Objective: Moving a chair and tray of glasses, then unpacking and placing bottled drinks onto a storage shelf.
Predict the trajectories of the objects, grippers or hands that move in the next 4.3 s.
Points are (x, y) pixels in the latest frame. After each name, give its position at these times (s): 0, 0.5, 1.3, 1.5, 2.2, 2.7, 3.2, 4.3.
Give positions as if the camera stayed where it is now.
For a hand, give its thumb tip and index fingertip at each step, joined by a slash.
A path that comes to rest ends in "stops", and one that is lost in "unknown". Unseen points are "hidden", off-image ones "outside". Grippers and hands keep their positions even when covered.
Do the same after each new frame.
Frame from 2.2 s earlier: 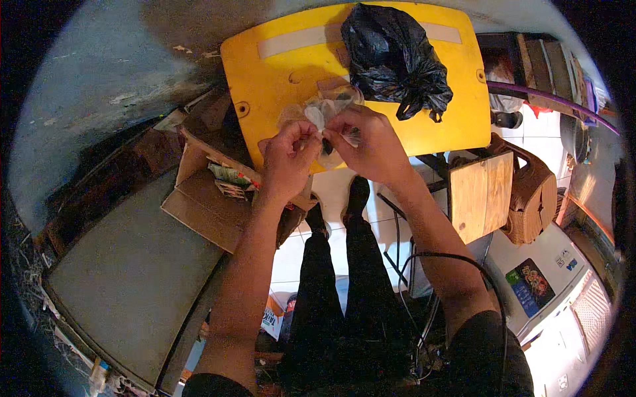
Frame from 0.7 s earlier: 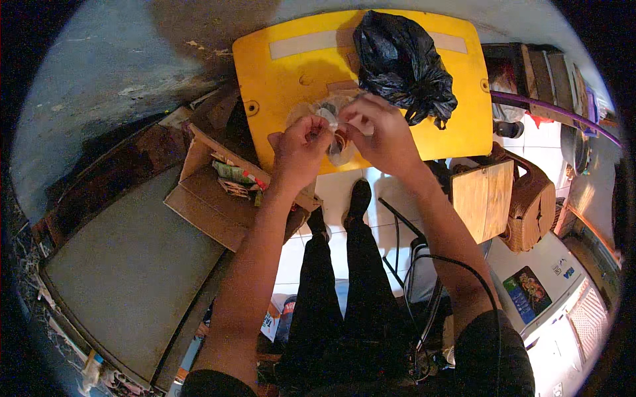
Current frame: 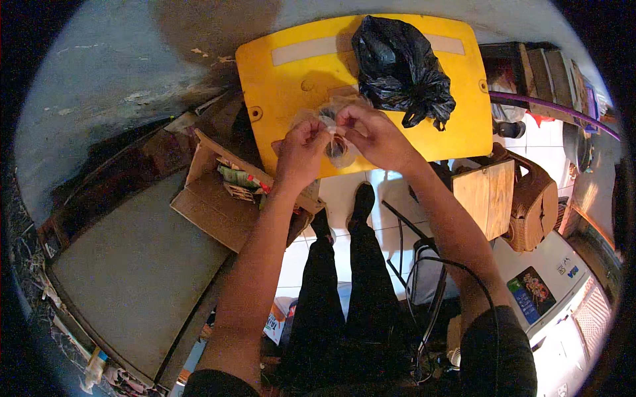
left hand: (325, 129)/(323, 134) (327, 135)/(323, 140) (325, 129)/(323, 135) (326, 132)/(324, 137) (305, 133)/(297, 122) (314, 144)/(304, 136) (301, 128)/(291, 126) (314, 164)/(316, 159)
right hand: (342, 136)/(342, 128) (340, 135)/(339, 127) (348, 133)/(348, 124) (350, 131)/(345, 125) (369, 130)/(368, 115) (359, 138)/(361, 127) (375, 130)/(385, 123) (360, 155)/(359, 148)

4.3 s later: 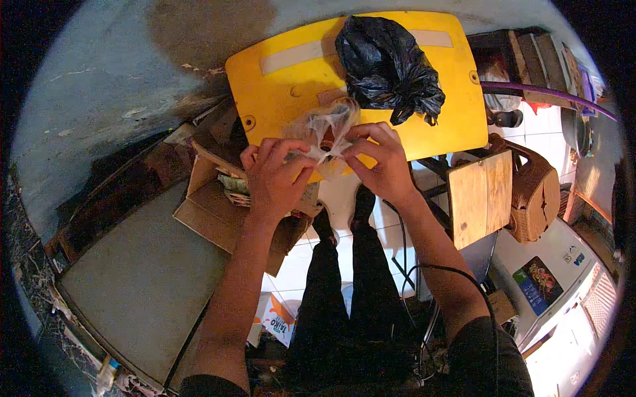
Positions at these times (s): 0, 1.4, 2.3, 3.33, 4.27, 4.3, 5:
clear plastic bag: (324, 134) (331, 131) (336, 137) (338, 137) (332, 136) stops
amber drink bottle with black cap: hidden hidden hidden (317, 150) (445, 134) (447, 136) (498, 232)
amber drink bottle with black cap: hidden hidden hidden hidden (344, 146) (344, 145) (359, 364)
left hand: (308, 168)/(309, 163) (325, 173)/(317, 160) (324, 158)/(326, 147) (326, 158)/(317, 132) (349, 154)/(355, 141) (348, 154)/(354, 139) outside/(69, 309)
right hand: (353, 156)/(351, 149) (341, 171)/(336, 158) (366, 176)/(363, 165) (343, 191)/(348, 173) (417, 159)/(439, 139) (420, 160)/(440, 141) (446, 294)/(493, 215)

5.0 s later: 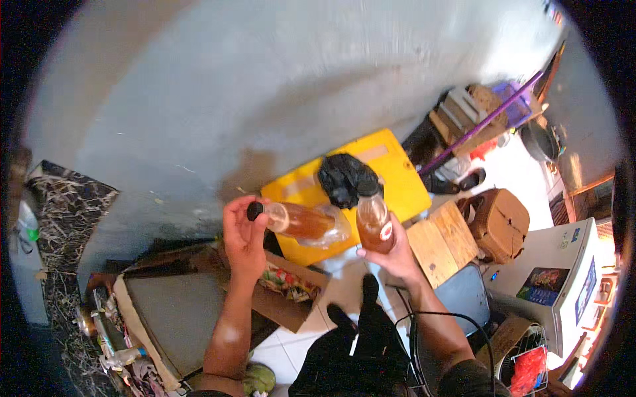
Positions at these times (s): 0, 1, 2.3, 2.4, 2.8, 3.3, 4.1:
amber drink bottle with black cap: (375, 218) (203, 331) hidden hidden hidden hidden hidden
amber drink bottle with black cap: (296, 220) (160, 303) hidden hidden hidden hidden hidden
left hand: (265, 215)/(253, 197) (120, 300)/(134, 268) unknown
right hand: (360, 252)/(374, 215) (188, 365)/(192, 302) unknown

